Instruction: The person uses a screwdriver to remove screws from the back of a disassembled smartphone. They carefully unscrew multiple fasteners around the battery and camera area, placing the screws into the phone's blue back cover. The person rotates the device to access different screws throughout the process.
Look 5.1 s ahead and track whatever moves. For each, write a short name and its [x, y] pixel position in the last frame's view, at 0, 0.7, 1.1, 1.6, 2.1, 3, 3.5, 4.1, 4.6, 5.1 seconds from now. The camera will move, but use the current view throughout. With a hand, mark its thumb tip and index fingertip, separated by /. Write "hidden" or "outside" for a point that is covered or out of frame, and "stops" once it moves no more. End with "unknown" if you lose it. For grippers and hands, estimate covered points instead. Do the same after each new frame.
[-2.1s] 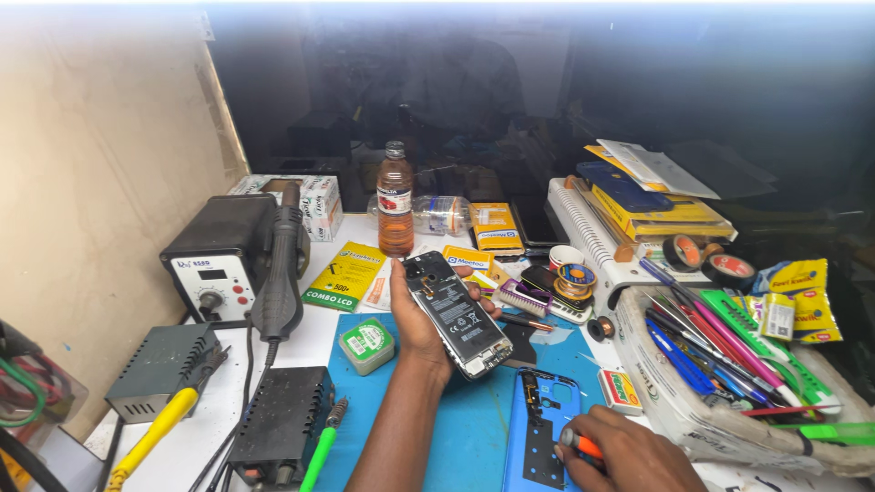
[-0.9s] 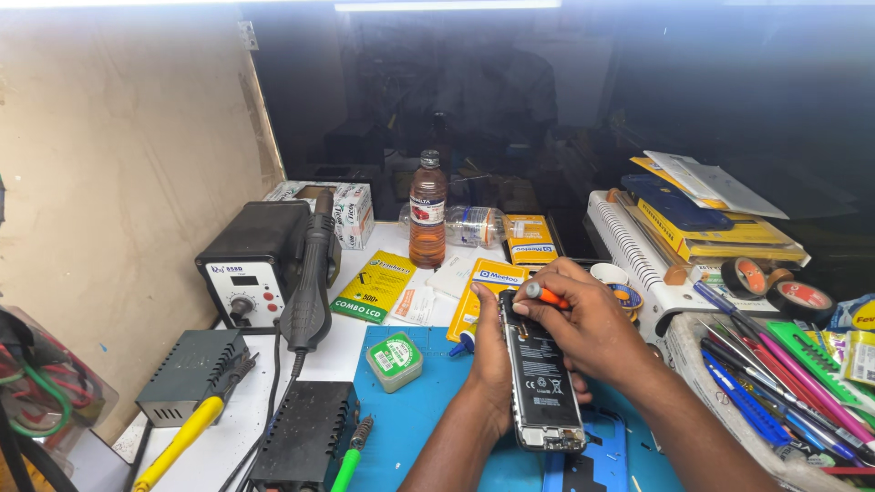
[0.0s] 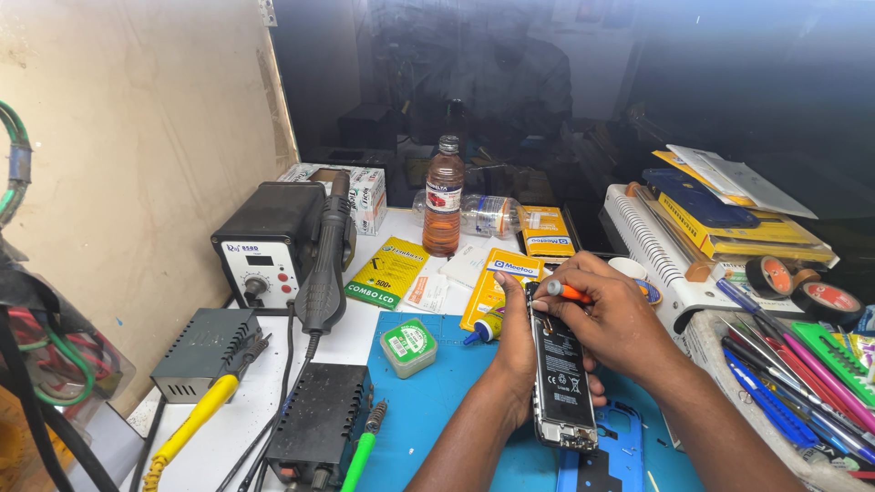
orange-handled screwdriver: [571, 294] [609, 249] [593, 258] [591, 263] [592, 263] [599, 260] [600, 259] [597, 260] [579, 262] [587, 260]
right hand: [544, 306]/[542, 296] [604, 241]/[582, 229] [580, 259]/[625, 234] [575, 265]/[617, 240] [577, 264]/[619, 240] [600, 240]/[634, 235] [595, 243]/[630, 237] [592, 246]/[631, 235] [594, 252]/[617, 234] [582, 260]/[619, 241]

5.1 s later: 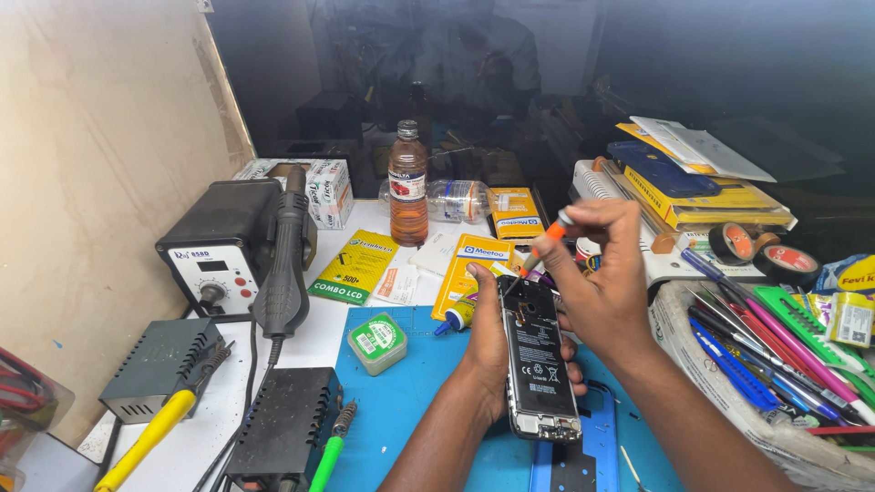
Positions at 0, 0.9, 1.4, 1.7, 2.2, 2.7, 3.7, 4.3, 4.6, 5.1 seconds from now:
opened smartphone with exposed battery: [537, 357] [537, 357] [532, 353] [522, 342] [450, 312] [444, 309] [448, 287] [452, 281] stops
orange-handled screwdriver: [544, 242] [542, 239] [542, 239] [592, 217] [596, 384] [571, 378] [583, 253] [591, 267] [560, 285] [556, 284]
small black phone speaker cover: hidden hidden hidden hidden [556, 397] [549, 380] [532, 241] [523, 284] [508, 303] [506, 304]
left hand: [470, 266]/[567, 322] [466, 267]/[566, 321] [462, 264]/[559, 318] [459, 256]/[544, 302] [433, 284]/[452, 267] [427, 283]/[443, 266] [456, 278]/[463, 259] [457, 270]/[450, 256] [461, 269]/[444, 252] [460, 271]/[438, 255]
right hand: [539, 243]/[575, 219] [551, 241]/[574, 216] [541, 247]/[574, 213] [576, 224]/[599, 178] [552, 422]/[579, 374] [559, 398]/[582, 393] [542, 253]/[540, 246] [541, 267]/[545, 253] [512, 291]/[521, 276] [512, 293]/[520, 279]

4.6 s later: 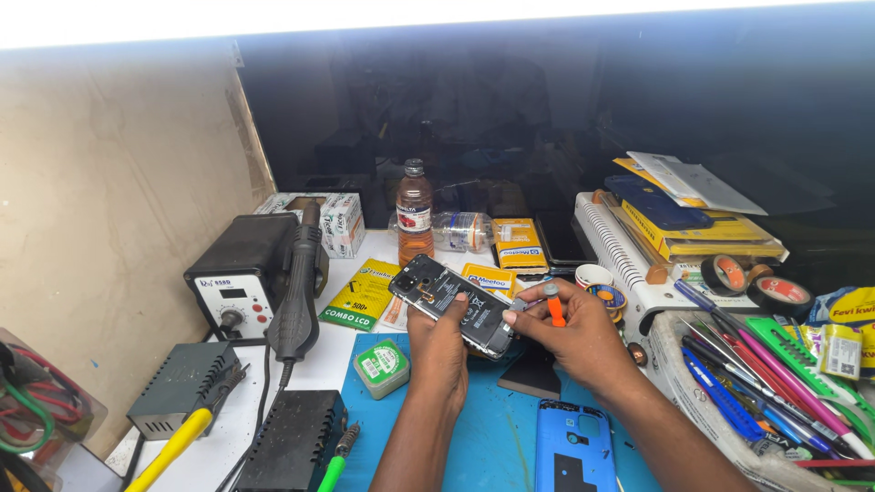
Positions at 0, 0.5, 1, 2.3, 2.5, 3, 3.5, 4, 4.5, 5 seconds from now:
opened smartphone with exposed battery: [454, 305] [453, 304] [447, 303] [518, 330] [510, 382] [506, 382] [508, 378] [509, 373] [508, 374] [493, 351]
orange-handled screwdriver: [556, 312] [553, 310] [541, 316] [603, 279] [575, 300] [570, 304] [570, 300] [574, 298] [575, 297] [599, 377]
small black phone speaker cover: [507, 328] [506, 329] [499, 328] [555, 270] [527, 305] [525, 308] [523, 303] [522, 300] [520, 301] [486, 284]
left hand: [463, 296]/[448, 279] [462, 297]/[442, 281] [454, 295]/[435, 277] [463, 266]/[514, 289] [493, 298]/[523, 311] [499, 300]/[521, 328] [499, 293]/[522, 322] [497, 296]/[521, 319] [502, 299]/[525, 334] [469, 289]/[498, 309]
right hand: [511, 317]/[520, 302] [510, 319]/[519, 305] [491, 338]/[519, 313] [569, 276]/[561, 287] [543, 304]/[531, 315] [535, 309]/[531, 325] [534, 305]/[522, 313] [536, 302]/[529, 313] [537, 301]/[528, 313] [570, 386]/[584, 376]

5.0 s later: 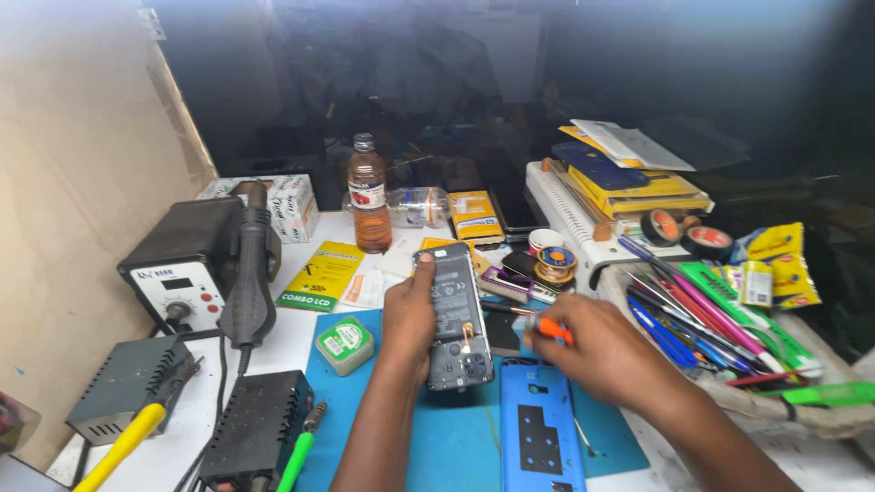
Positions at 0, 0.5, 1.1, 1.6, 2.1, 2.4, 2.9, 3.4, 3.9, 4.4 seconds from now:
opened smartphone with exposed battery: [454, 316] [454, 307] [459, 346] [471, 349] stops
orange-handled screwdriver: [552, 329] [573, 402] [532, 281] [496, 270] [492, 280] [490, 281] [492, 283] [491, 286] [498, 275] [510, 243]
small black phone speaker cover: [443, 251] [433, 248] [450, 280] [464, 285] [464, 294] [463, 293] [464, 293] [464, 294] [467, 292] [478, 293]
left hand: [427, 257]/[457, 276] [416, 253]/[446, 272] [433, 282]/[460, 303] [446, 282]/[471, 306] [444, 289]/[470, 307] [443, 292]/[467, 307] [443, 293]/[466, 305] [445, 292]/[464, 310] [446, 291]/[465, 306] [456, 293]/[473, 315]
right hand: [526, 340]/[539, 330] [561, 423]/[562, 400] [504, 293]/[507, 296] [468, 275]/[469, 273] [465, 290]/[466, 287] [464, 291]/[464, 288] [465, 294]/[463, 290] [476, 298]/[465, 291] [469, 284]/[473, 280] [500, 247]/[528, 217]

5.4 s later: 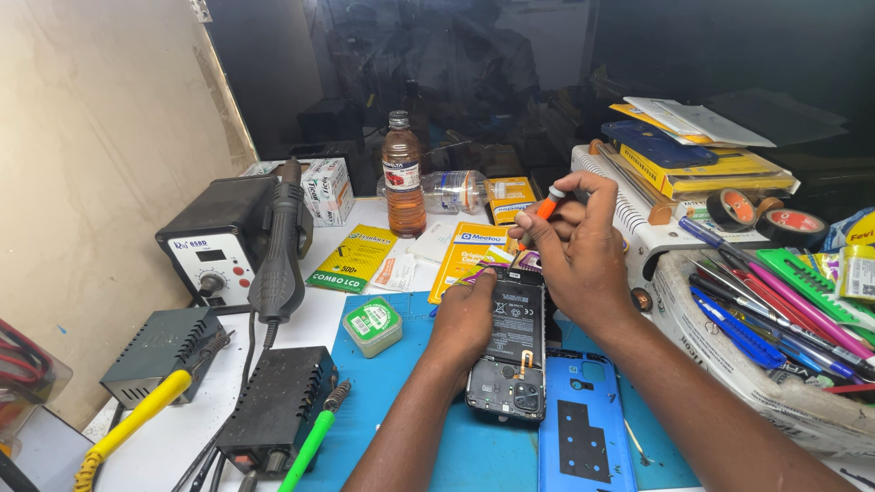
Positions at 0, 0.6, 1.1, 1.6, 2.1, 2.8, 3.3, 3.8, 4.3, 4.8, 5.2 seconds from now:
orange-handled screwdriver: [539, 216] [553, 225] [552, 226] [554, 226] [552, 223] [544, 218] [541, 219] [524, 229] [526, 231] [527, 230] [534, 227]
right hand: [531, 218]/[558, 191] [553, 211]/[578, 204] [553, 212]/[577, 206] [553, 212]/[579, 202] [549, 210]/[578, 193] [538, 216]/[565, 194] [534, 218]/[561, 193] [525, 220]/[543, 199] [522, 218]/[543, 198] [530, 222]/[548, 198] [527, 233]/[553, 204]

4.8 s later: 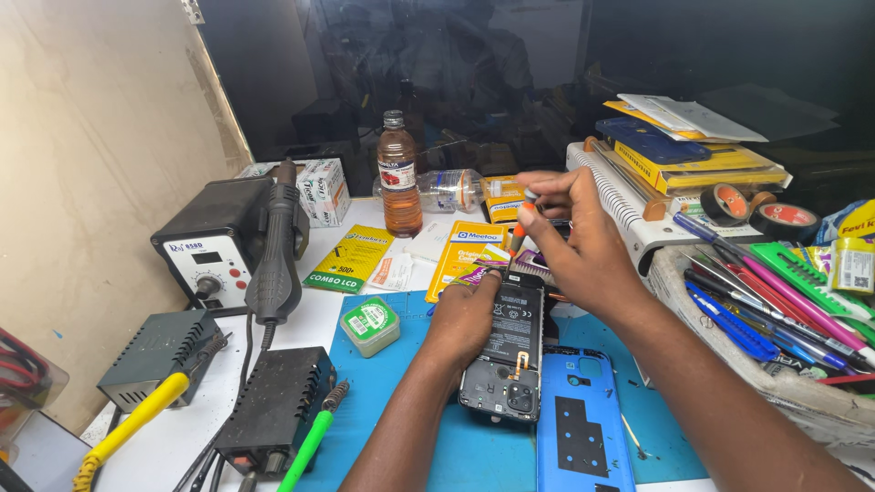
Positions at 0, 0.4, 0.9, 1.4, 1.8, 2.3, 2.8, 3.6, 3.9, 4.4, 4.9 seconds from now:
orange-handled screwdriver: [521, 227] [528, 224] [526, 222] [544, 195] [620, 381] [619, 427] [520, 207] [535, 239] [537, 241] [535, 245] [546, 210]
small black phone speaker cover: [517, 279] [515, 279] [517, 280] [514, 273] [499, 266] [488, 265] [490, 263] [504, 268] stops
left hand: [496, 272]/[513, 308] [495, 271]/[512, 304] [499, 272]/[515, 303] [493, 270]/[513, 302] [479, 265]/[501, 294] [466, 262]/[496, 289] [480, 264]/[496, 276] [494, 271]/[509, 290] [509, 281]/[514, 289] stops
right hand: [523, 219]/[541, 194] [521, 230]/[546, 200] [518, 228]/[542, 198] [540, 202]/[553, 161] [588, 399]/[584, 389] [601, 450]/[623, 434] [500, 217]/[518, 216] [502, 258]/[508, 251] [504, 261]/[509, 255] [505, 265]/[515, 253] [528, 207]/[524, 206]

